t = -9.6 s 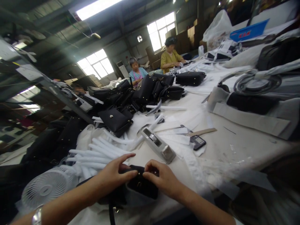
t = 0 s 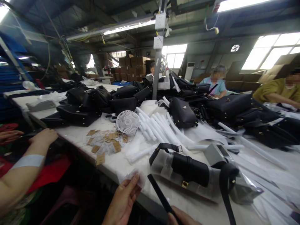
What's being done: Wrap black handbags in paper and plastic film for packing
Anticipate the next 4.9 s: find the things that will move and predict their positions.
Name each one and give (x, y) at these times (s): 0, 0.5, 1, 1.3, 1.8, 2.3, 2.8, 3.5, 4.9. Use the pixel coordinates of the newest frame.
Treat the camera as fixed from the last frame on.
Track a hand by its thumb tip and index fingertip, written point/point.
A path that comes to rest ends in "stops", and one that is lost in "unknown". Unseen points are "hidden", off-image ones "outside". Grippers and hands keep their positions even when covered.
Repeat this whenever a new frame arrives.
black handbag with buckle strap: hidden hidden (187, 172) (189, 172) (206, 183) (200, 193) (201, 186) (206, 182) hidden
translucent plastic strap sleeve: (135, 179) (134, 177) (137, 180) (135, 163) (131, 147) (138, 128) (140, 98) (188, 111) hidden
left hand: (137, 176)/(138, 172) (135, 176)/(135, 173) (149, 182)/(148, 179) (145, 172)/(145, 168) (156, 169)/(156, 164) (183, 144)/(181, 134) (143, 102)/(144, 98) (216, 128)/(211, 121) unknown

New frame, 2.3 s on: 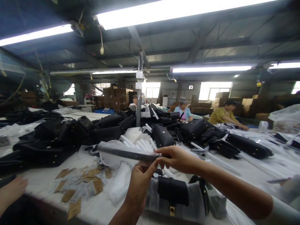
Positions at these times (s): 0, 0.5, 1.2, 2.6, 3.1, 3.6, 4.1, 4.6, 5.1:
black handbag with buckle strap: (173, 197) (176, 194) (181, 193) hidden hidden (176, 190) (172, 192) (181, 188) (167, 190)
translucent plastic strap sleeve: (127, 154) (129, 131) (163, 137) hidden hidden (194, 199) (193, 202) (210, 202) (192, 195)
left hand: (159, 161)/(159, 155) (131, 134)/(132, 131) (179, 147)/(176, 142) unknown
right hand: (156, 160)/(151, 155) (175, 156)/(168, 151) (195, 167)/(184, 149) unknown

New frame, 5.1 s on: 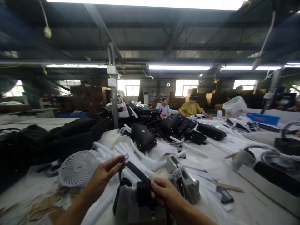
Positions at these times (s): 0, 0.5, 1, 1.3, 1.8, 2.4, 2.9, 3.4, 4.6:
black handbag with buckle strap: (143, 201) (139, 203) (144, 203) (143, 204) (139, 210) (148, 203) (146, 201) (145, 199) (141, 206)
translucent plastic strap sleeve: (164, 186) (158, 173) stops
left hand: (122, 163)/(124, 156) (117, 163)/(121, 157) (127, 164)/(130, 159) (133, 164)/(135, 157) (138, 170)/(137, 163) (140, 171)/(141, 165) (139, 173)/(139, 168) (137, 171)/(137, 165) (134, 167)/(135, 165)
right hand: (151, 182)/(152, 192) (139, 177)/(143, 185) (140, 163)/(138, 162) (126, 163)/(127, 150) (144, 120)/(137, 123) (146, 147)/(145, 152) (155, 139)/(154, 142) (149, 145)/(147, 150) (136, 164)/(134, 163)

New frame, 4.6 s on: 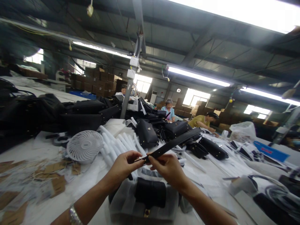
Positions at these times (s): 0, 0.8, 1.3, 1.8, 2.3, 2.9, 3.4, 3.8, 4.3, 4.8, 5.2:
black handbag with buckle strap: (148, 199) (151, 197) (153, 196) (155, 195) (153, 195) (151, 196) (147, 195) (142, 195) (144, 191) (141, 182) (139, 178)
right hand: (149, 158)/(145, 156) (152, 136)/(147, 132) unknown

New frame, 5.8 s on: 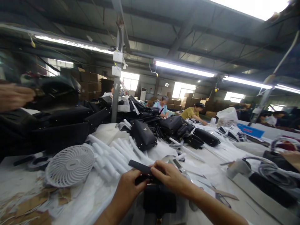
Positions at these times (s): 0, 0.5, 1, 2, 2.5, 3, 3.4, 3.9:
black handbag with buckle strap: (158, 201) (161, 202) (160, 205) (156, 212) (165, 203) (160, 204) (158, 208) (155, 208)
left hand: (148, 180)/(151, 174) (149, 185)/(151, 175) (143, 183)/(143, 176) (140, 181)/(139, 174) unknown
right hand: (151, 169)/(151, 174) (155, 156)/(156, 162) (156, 179)/(151, 175) (142, 159)/(138, 152) (148, 177)/(143, 168) (149, 184)/(144, 168) (150, 185)/(147, 176) (145, 188)/(143, 179)

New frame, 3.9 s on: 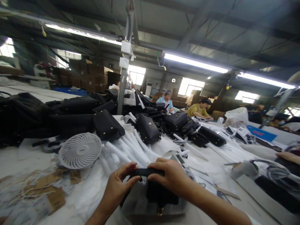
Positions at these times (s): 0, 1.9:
right hand: (149, 178)/(147, 169) (139, 180)/(138, 170)

